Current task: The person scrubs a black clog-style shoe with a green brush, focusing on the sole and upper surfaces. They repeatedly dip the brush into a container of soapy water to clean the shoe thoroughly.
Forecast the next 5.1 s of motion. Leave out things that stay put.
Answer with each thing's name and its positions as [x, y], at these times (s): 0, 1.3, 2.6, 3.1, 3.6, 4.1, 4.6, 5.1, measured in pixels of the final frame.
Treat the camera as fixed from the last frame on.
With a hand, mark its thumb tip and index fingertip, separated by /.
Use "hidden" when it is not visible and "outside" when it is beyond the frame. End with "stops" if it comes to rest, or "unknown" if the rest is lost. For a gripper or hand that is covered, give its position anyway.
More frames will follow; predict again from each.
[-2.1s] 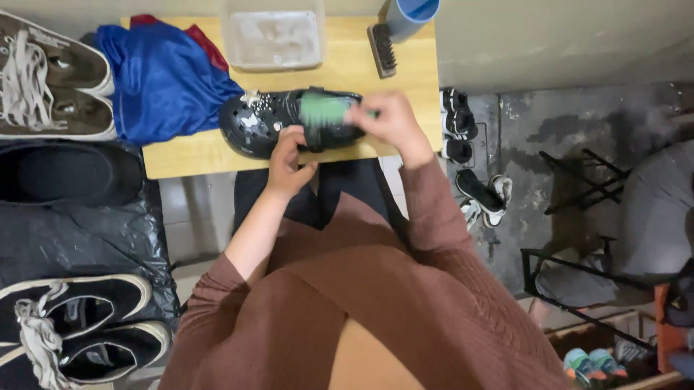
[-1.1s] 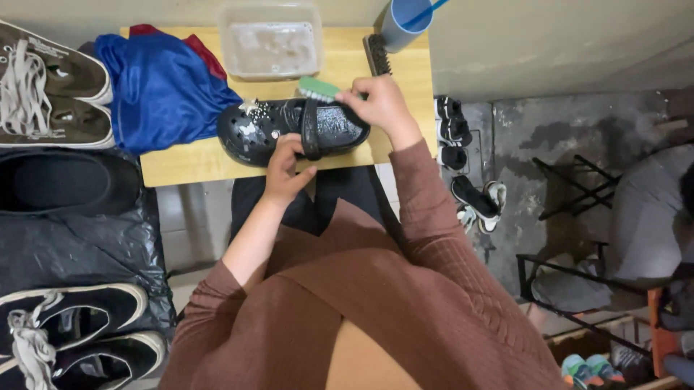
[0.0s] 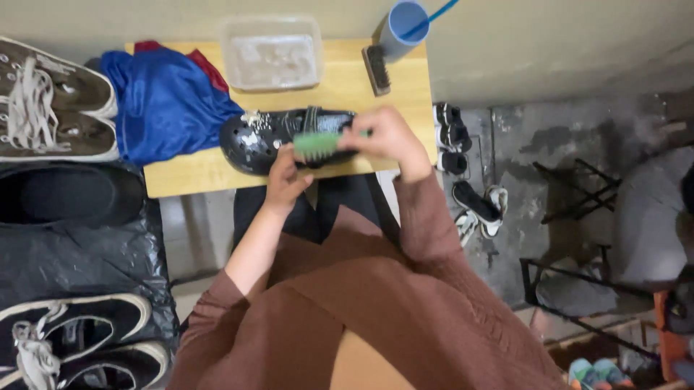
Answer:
green scrub brush: [324, 143] [332, 121] [362, 148] [339, 142] [274, 146] [262, 179] [238, 149] [261, 160]
left hand: [316, 174]/[306, 162] [290, 160]/[307, 153] [329, 150]/[307, 151] [288, 158]/[246, 130] [276, 176]/[225, 118] [266, 160]/[222, 119] [266, 166]/[226, 121] [274, 172]/[227, 118]
right hand: [335, 142]/[350, 144] [343, 131]/[356, 134] [373, 156]/[384, 148] [351, 146]/[357, 141] [291, 166]/[295, 163] [284, 191]/[277, 185] [262, 167]/[258, 156] [275, 179]/[280, 169]

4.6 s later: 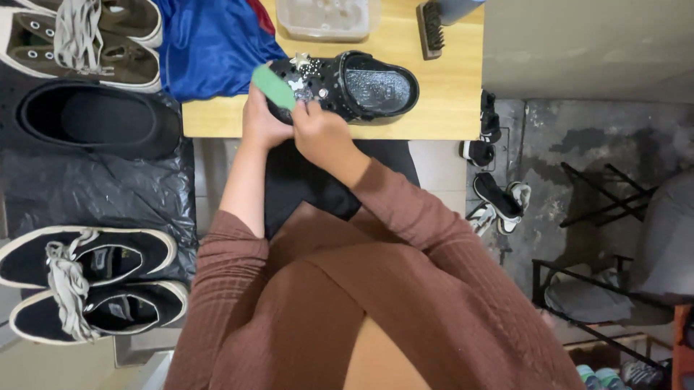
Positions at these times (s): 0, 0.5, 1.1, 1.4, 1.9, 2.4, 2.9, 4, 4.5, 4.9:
green scrub brush: [280, 93] [303, 107] [345, 122] [350, 124] [341, 90] [335, 86] [332, 88] [379, 132] [373, 124] [389, 120]
left hand: [304, 118]/[269, 64] [309, 127]/[271, 61] stops
right hand: [302, 116]/[299, 104] [314, 129]/[320, 120] [360, 135]/[366, 141] [364, 137]/[375, 154] [354, 128]/[355, 109] [340, 110]/[340, 117] [351, 120]/[344, 125] [395, 143]/[400, 151] [405, 128]/[398, 131] [432, 129]/[420, 128]

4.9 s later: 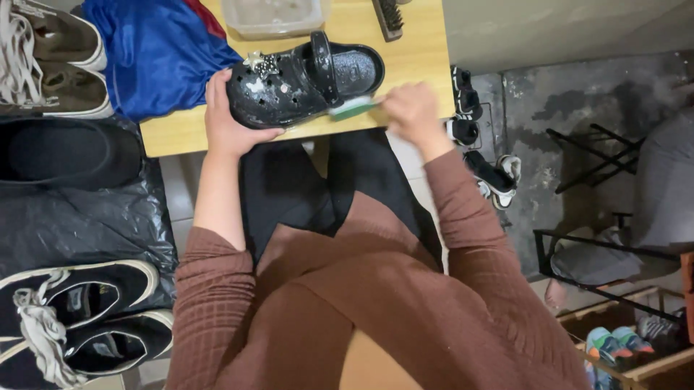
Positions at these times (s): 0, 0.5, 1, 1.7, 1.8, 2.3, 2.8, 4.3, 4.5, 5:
green scrub brush: [359, 107] [397, 93] [375, 104] [345, 86] [363, 76] [337, 60] hidden outside outside outside
right hand: [405, 110]/[392, 111] [421, 81]/[428, 97] [398, 93]/[397, 107] [346, 77]/[368, 93] [382, 70]/[374, 76] [339, 59]/[337, 59] [344, 81]/[350, 86] [325, 5]/[332, 7] outside/[337, 0] [350, 11]/[356, 9]

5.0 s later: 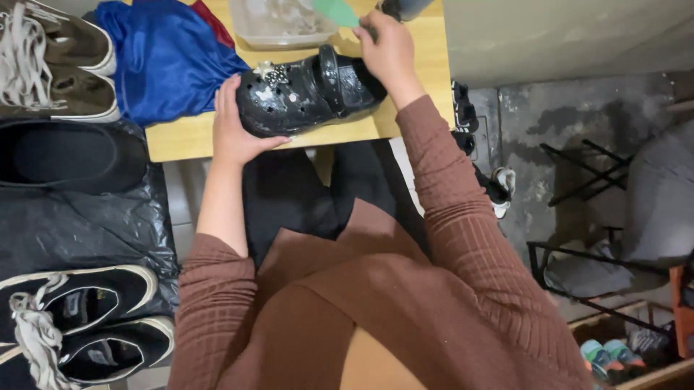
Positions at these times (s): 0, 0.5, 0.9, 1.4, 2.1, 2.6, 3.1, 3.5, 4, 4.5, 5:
green scrub brush: [342, 14] [363, 89] [375, 94] [349, 76] hidden hidden [355, 101] [355, 93] [343, 66] [338, 75] [334, 83]
left hand: [289, 137]/[241, 79] [287, 135]/[237, 78] [286, 135]/[238, 78] [287, 139]/[239, 81] [290, 140]/[242, 83] [289, 145]/[244, 87] [288, 143]/[242, 85] [289, 136]/[245, 83] [322, 132]/[304, 55] [316, 128]/[308, 61] [314, 132]/[308, 64]
right hand: [356, 27]/[361, 25] [375, 93]/[398, 97] [405, 91]/[393, 95] [352, 77]/[352, 75] [326, 95]/[327, 96] [303, 100]/[311, 97] [369, 96]/[366, 98] [378, 85]/[360, 88] [367, 63]/[357, 62] [327, 72]/[332, 76] [332, 83]/[345, 87]

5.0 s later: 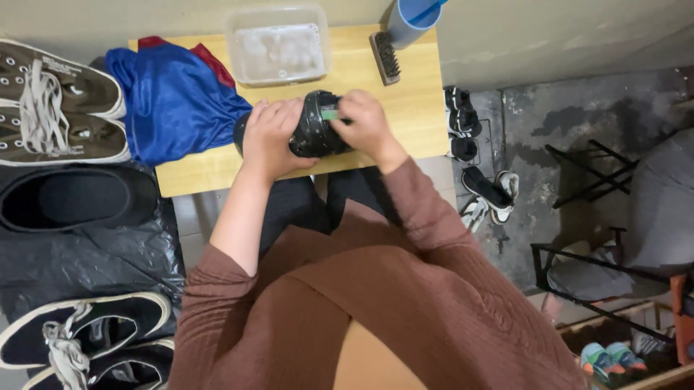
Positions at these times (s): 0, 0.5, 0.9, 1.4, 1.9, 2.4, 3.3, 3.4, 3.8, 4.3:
green scrub brush: [331, 115] [340, 116] [340, 121] [330, 129] [334, 132] [349, 132] [352, 61] [321, 54] [307, 48] [325, 51]
left hand: [313, 160]/[305, 101] [315, 159]/[303, 102] [317, 164]/[303, 101] [320, 162]/[303, 102] [317, 160]/[303, 104] [314, 161]/[303, 101] [320, 156]/[297, 97] [318, 160]/[310, 101] [318, 162]/[304, 107] [326, 148]/[306, 105]
right hand: [328, 115]/[341, 119] [340, 120]/[342, 110] [340, 128]/[345, 116] [328, 138]/[324, 128] [335, 142]/[334, 129] [365, 136]/[369, 125] [367, 76]/[377, 70] [342, 64]/[345, 63] [327, 51]/[329, 46] [353, 61]/[348, 58]

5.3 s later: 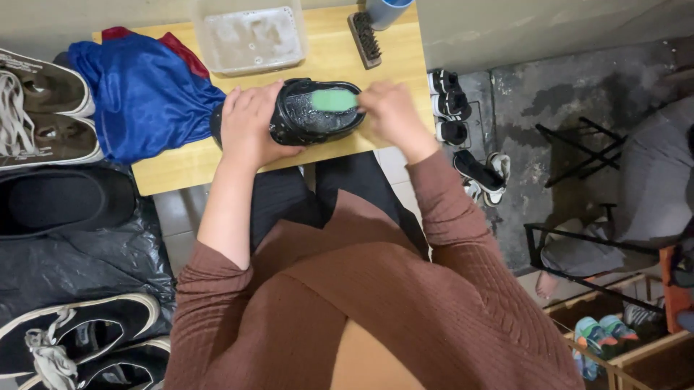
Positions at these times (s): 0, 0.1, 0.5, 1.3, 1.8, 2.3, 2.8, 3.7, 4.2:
green scrub brush: [340, 101] [329, 116] [335, 120] [307, 101] [301, 115] [344, 108] [328, 99] [360, 106] [286, 35]
left hand: [298, 151]/[281, 80] [298, 151]/[281, 80] [300, 150]/[279, 79] [306, 140]/[283, 83] [302, 142]/[282, 80] [298, 147]/[280, 80] [298, 151]/[280, 80] [298, 149]/[277, 80] [303, 146]/[281, 84]
right hand: [364, 106]/[362, 114] [358, 123]/[354, 129] [356, 122]/[355, 126] [324, 101]/[318, 105] [317, 120]/[311, 125] [368, 101]/[358, 105] [350, 107]/[339, 107] [386, 104]/[379, 107] [305, 46]/[302, 45]

